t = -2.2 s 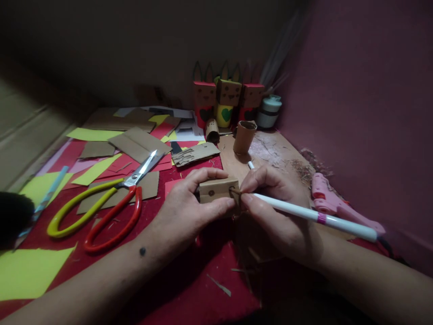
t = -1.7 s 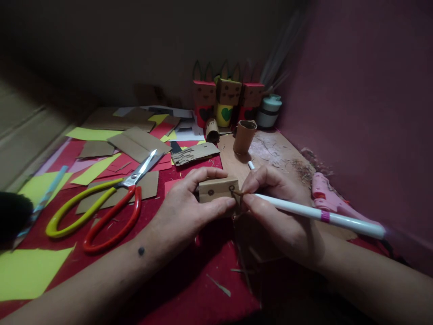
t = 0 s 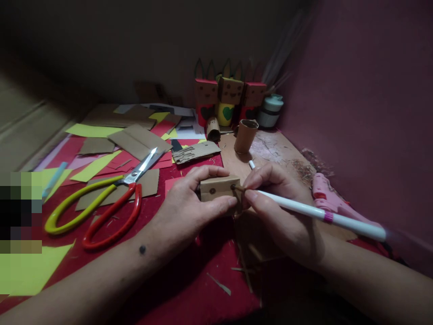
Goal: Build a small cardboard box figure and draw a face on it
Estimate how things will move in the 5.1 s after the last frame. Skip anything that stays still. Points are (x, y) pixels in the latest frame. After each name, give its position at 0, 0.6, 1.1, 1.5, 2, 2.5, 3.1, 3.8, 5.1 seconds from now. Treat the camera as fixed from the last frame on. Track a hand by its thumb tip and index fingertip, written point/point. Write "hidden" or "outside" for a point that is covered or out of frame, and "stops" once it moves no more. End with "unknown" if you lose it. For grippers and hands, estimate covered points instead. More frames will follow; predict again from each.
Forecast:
white pen with purple band: (310, 210) (311, 211) (315, 210) (314, 209) (310, 210) (311, 210) (314, 210) (315, 210) (325, 211)
right hand: (246, 192)/(252, 196) (247, 194)/(252, 196) (247, 192)/(253, 196) (247, 191)/(254, 196) (247, 191)/(252, 195) (245, 194)/(251, 196) (248, 194)/(254, 197) (248, 192)/(254, 195) (254, 190)/(260, 194)

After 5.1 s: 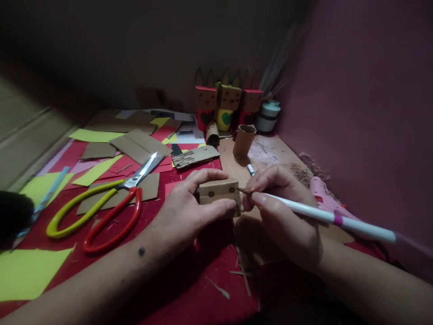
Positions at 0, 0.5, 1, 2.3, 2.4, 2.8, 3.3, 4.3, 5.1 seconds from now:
small cardboard box with drawn face: (219, 198) (218, 195) (215, 190) (221, 179) stops
white pen with purple band: (318, 214) (309, 209) (267, 187) (290, 221) (289, 222) (288, 221) (285, 220) (282, 219) (288, 212)
left hand: (239, 200)/(229, 182) (237, 195)/(225, 178) (226, 185)/(218, 169) (229, 185)/(215, 161) (228, 184)/(216, 163) (230, 187)/(219, 167) stops
right hand: (251, 193)/(257, 197) (252, 182)/(253, 183) (233, 194)/(238, 167) (243, 201)/(243, 195) (242, 200)/(243, 196) (237, 196)/(242, 194) (236, 196)/(240, 195) (236, 195)/(240, 194) (243, 189)/(246, 190)

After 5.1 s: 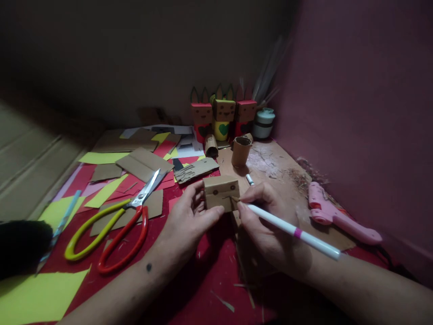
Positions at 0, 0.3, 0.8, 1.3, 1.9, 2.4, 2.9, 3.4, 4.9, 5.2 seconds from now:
white pen with purple band: (284, 226) (284, 226) (284, 227) (284, 230) (285, 232) (288, 229) (283, 232) (281, 231) (287, 226) (291, 218)
right hand: (241, 204)/(244, 205) (242, 203)/(245, 205) (243, 203)/(245, 205) (243, 207)/(244, 208) (240, 211)/(243, 211) (238, 210)/(242, 211) (236, 211)/(240, 211) (234, 212)/(238, 211) (242, 210)/(243, 211) (244, 208)/(247, 210)

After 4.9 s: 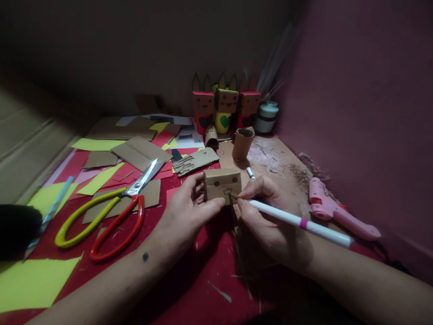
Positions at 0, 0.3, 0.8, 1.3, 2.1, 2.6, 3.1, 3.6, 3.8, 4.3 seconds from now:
white pen with purple band: (289, 218) (294, 209) (293, 213) (296, 213) (294, 218) (288, 219) (291, 217) (295, 213) stops

